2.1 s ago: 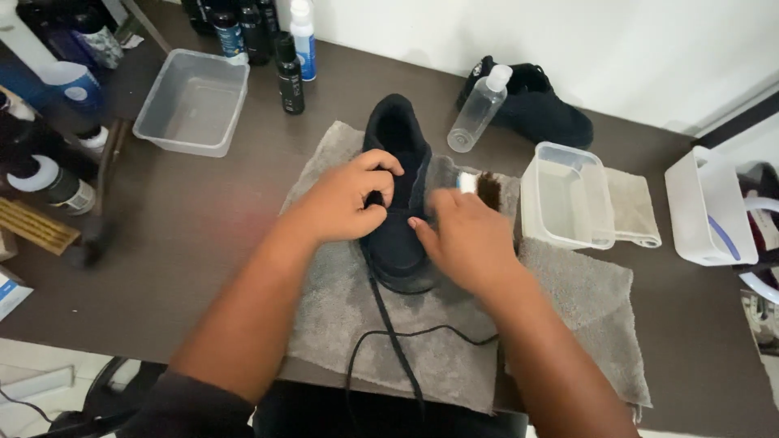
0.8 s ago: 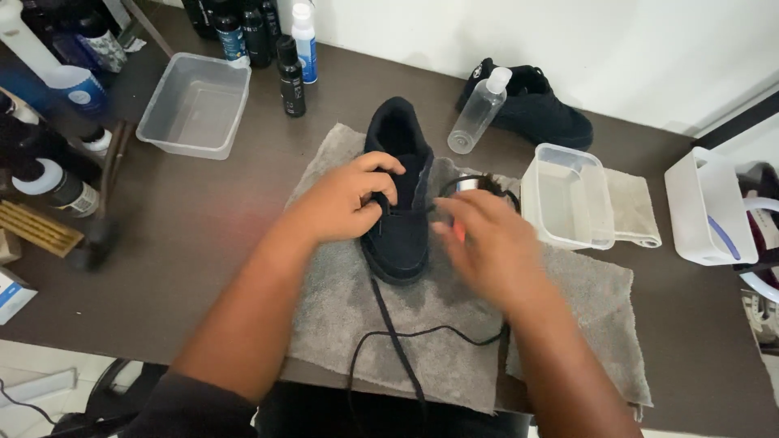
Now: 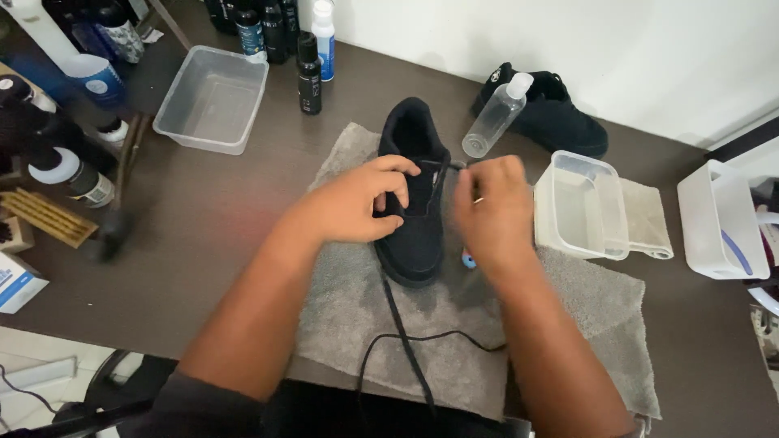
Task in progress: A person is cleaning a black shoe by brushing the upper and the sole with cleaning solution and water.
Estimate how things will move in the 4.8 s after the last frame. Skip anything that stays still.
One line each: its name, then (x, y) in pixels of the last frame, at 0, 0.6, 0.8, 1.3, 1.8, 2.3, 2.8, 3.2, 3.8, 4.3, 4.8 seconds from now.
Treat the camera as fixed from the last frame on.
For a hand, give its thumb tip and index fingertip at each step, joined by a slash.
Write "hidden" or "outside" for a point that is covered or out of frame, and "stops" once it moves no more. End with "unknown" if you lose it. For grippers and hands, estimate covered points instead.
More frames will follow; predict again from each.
black shoelace: (497, 348) (505, 347) (493, 219) (465, 268) (478, 239) (473, 261) (463, 261) (420, 178) (454, 280) (310, 155) (447, 294)
left hand: (399, 221)/(403, 209) (438, 231)/(440, 248) (330, 119)/(328, 130) (445, 215)/(451, 231) (312, 123)/(327, 127) (340, 120)/(346, 131) (437, 237)/(425, 267) (217, 94)/(221, 111) (448, 252)/(456, 285) (194, 96)/(212, 103) (462, 275)/(442, 292)
right hand: (470, 175)/(472, 182) (459, 243)/(461, 238) (515, 234)/(504, 234) (474, 288)/(468, 279) (505, 271)/(500, 260) (489, 275)/(491, 274) (487, 266)/(491, 255) (534, 231)/(532, 224) (455, 294)/(463, 286) (521, 256)/(516, 249) (453, 299)/(476, 293)

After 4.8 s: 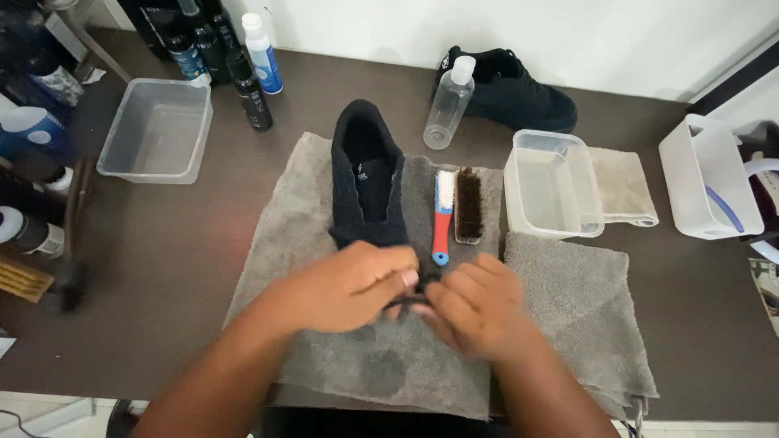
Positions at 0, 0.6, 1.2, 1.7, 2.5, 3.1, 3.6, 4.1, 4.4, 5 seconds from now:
black shoelace: (411, 298) (432, 279) (432, 294) (446, 295) (239, 178) (231, 202) stops
left hand: (415, 279)/(398, 299) (426, 256)/(435, 258) (427, 267)/(425, 261) (443, 315)/(465, 245) (228, 205)/(227, 196) (406, 298)/(410, 303) (530, 401)/(521, 391) (482, 228)/(451, 170) (359, 179)/(305, 152) (336, 184)/(317, 176)
right hand: (408, 306)/(432, 296) (393, 307)/(404, 249) (441, 260)/(436, 278) (458, 279)/(450, 274) (432, 279)/(434, 257) (480, 336)/(463, 346) unknown

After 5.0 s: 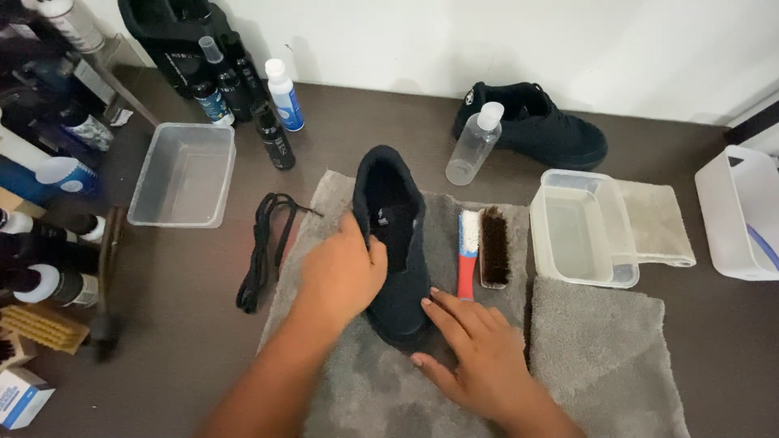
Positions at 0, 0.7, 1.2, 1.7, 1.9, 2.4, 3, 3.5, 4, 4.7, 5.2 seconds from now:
black sneaker: (393, 246) (392, 266) (385, 367) (398, 269) (359, 238) (352, 244) (368, 230) (388, 245) stops
dark-bristled wooden brush: (494, 247) (494, 247) (494, 247) (494, 247) (494, 247) (494, 247) (494, 247) (484, 236) (479, 230) (449, 217) (430, 208)
left hand: (372, 238)/(352, 225) (373, 272)/(415, 248) (428, 323)/(450, 301) (376, 242)/(394, 239) (324, 210)/(358, 203) (313, 230)/(348, 202) (331, 192)/(361, 184) (355, 218)/(382, 216) stops
right hand: (412, 358)/(425, 304) (445, 385)/(487, 286) (472, 357)/(477, 303) (474, 324)/(504, 282) (445, 370)/(495, 311) (463, 380)/(506, 315) (486, 284)/(508, 247) (478, 267)/(496, 223) (483, 256)/(503, 214) (422, 209)/(423, 199) (413, 279)/(410, 246)

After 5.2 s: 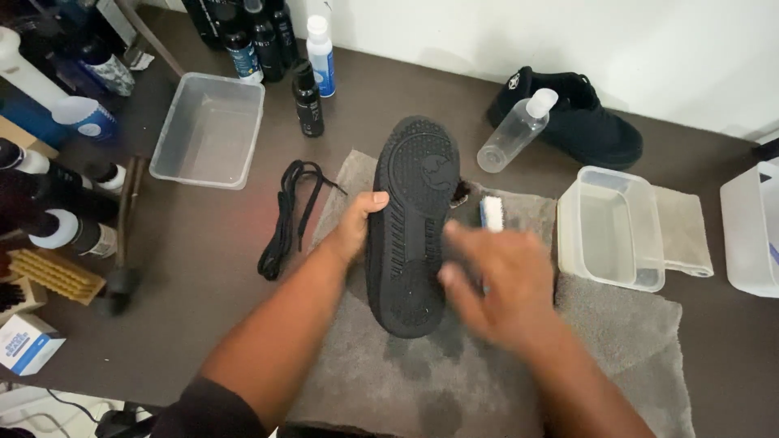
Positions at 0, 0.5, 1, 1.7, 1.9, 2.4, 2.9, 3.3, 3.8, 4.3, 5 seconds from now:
dark-bristled wooden brush: (461, 192) (461, 192) (461, 192) (461, 192) (461, 192) (461, 192) (461, 192) (461, 192) (453, 187) (457, 175) (463, 159)
left hand: (383, 198)/(406, 200) (393, 201)/(420, 194) (398, 200)/(425, 189) (409, 196)/(433, 185) (400, 200)/(432, 189) (399, 199)/(427, 194) (388, 197)/(409, 190) (381, 194)/(402, 190) (383, 185)/(404, 189) (389, 184)/(409, 189) (387, 190)/(407, 188)
right hand: (451, 263)/(451, 229) (438, 306)/(454, 279) (435, 310)/(443, 270) (408, 321)/(415, 270) (421, 326)/(415, 290) (414, 345)/(441, 303) (512, 259)/(510, 245) (480, 257)/(505, 231) (453, 205)/(461, 182) (455, 172)/(453, 155) (539, 119)/(582, 67)

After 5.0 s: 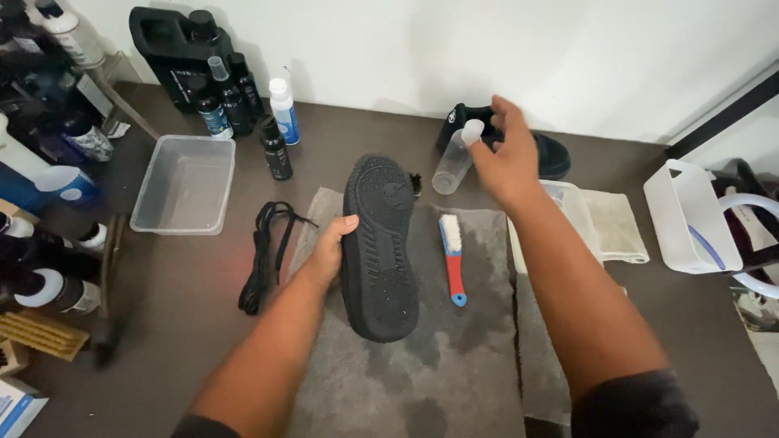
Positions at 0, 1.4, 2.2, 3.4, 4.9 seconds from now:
clear flip-cap bottle: (455, 159) (455, 161) (479, 165) (516, 180) (520, 178)
right hand: (471, 144)/(496, 101) (461, 141)/(460, 130) (477, 180)/(476, 146) (497, 204)/(481, 187) (493, 203)/(476, 196)

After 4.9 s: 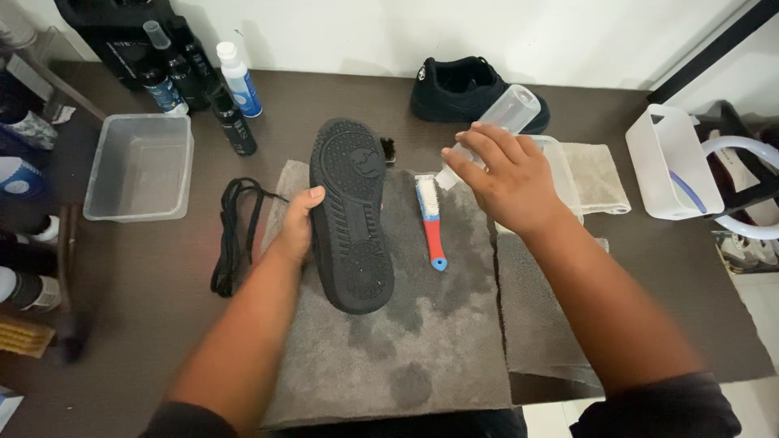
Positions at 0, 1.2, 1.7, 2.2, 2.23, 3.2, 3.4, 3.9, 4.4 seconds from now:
clear flip-cap bottle: (493, 134) (497, 127) (498, 126) (490, 127) (490, 127) (466, 130) (453, 133) stops
right hand: (466, 163)/(448, 156) (473, 153)/(452, 140) (472, 151)/(452, 136) (467, 153)/(444, 144) (467, 155)/(444, 145) (460, 148)/(461, 106) (442, 145)/(464, 101) (440, 137)/(472, 101) (464, 166)/(484, 140)

